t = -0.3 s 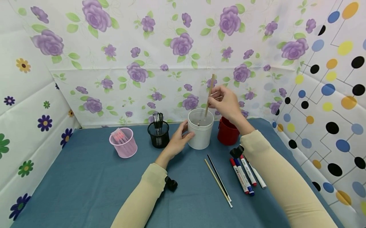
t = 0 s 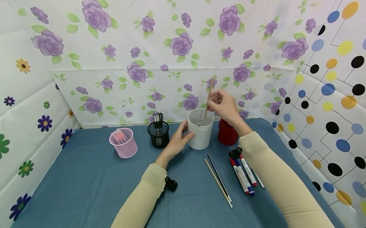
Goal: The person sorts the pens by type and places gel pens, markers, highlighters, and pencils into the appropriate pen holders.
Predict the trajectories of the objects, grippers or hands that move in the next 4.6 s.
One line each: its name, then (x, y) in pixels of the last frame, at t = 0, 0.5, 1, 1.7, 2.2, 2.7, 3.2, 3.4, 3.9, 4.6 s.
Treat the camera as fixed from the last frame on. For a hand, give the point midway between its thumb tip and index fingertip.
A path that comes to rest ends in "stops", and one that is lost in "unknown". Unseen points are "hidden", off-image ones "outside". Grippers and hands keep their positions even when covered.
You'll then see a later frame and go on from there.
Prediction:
brown wooden pencil: (208, 100) (207, 106) (206, 108) (195, 122) stops
right hand: (206, 100) (204, 104) (204, 107) (210, 108) (214, 125) (212, 148) (211, 165) (211, 168) (210, 174) (209, 176)

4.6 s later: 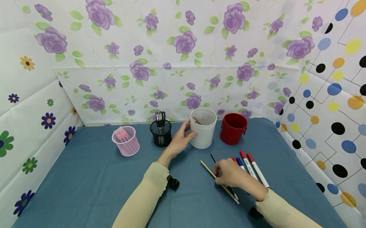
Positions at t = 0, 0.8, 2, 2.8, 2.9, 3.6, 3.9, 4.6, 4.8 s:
yellow pencil: (220, 182) (220, 164) (232, 106) (225, 90) (223, 91) (214, 98) (212, 100) (200, 115) (200, 115)
right hand: (212, 176) (215, 160) (228, 105) (221, 92) (219, 92) (211, 97) (208, 101) (206, 106) (210, 106)

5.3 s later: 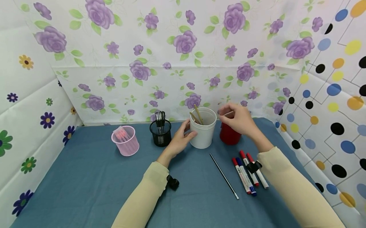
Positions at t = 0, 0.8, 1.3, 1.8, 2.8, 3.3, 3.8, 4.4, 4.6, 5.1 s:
black pencil: (224, 176) (224, 176) (224, 176) (224, 176) (225, 172) (227, 154) (232, 130) (233, 107) (230, 101) (225, 94)
right hand: (217, 115) (218, 142) (219, 156) (218, 168) (220, 168) (224, 153) (229, 132) (229, 111) (226, 106) (221, 99)

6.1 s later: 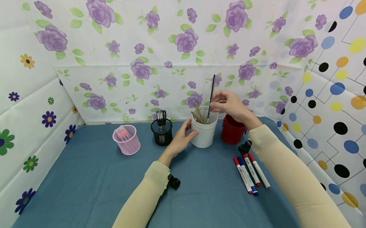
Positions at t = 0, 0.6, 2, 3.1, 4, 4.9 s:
black pencil: (211, 99) (203, 114) stops
left hand: (193, 123) (193, 123) (189, 120) (197, 135) (226, 136) (225, 125)
right hand: (208, 102) (208, 105) (242, 120) (255, 141) (255, 155) (253, 161)

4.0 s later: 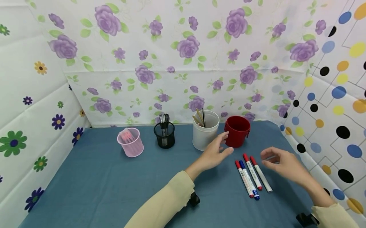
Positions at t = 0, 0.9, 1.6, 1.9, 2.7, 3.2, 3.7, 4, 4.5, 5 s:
red-capped white marker: (244, 179) (244, 179) (244, 179) (244, 179) (244, 180) (247, 174) (259, 145) (263, 134) (264, 119) (260, 107)
left hand: (227, 139) (226, 128) stops
right hand: (257, 158) (254, 164) (250, 170) (245, 175) (238, 180) (244, 176) (254, 148) (258, 137) (259, 122) (254, 111)

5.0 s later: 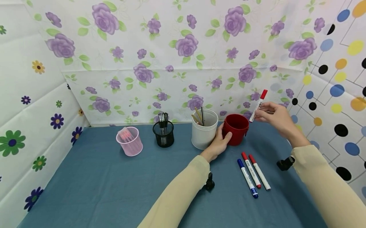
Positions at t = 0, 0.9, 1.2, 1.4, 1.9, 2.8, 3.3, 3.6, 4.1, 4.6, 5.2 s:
red-capped white marker: (259, 106) (247, 108) (245, 108) (243, 109) (242, 111) (232, 122) stops
right hand: (252, 109) (243, 111) (240, 111) (239, 112) (239, 113) (249, 119) (249, 139) (245, 153) (240, 170) (237, 173) (235, 174)

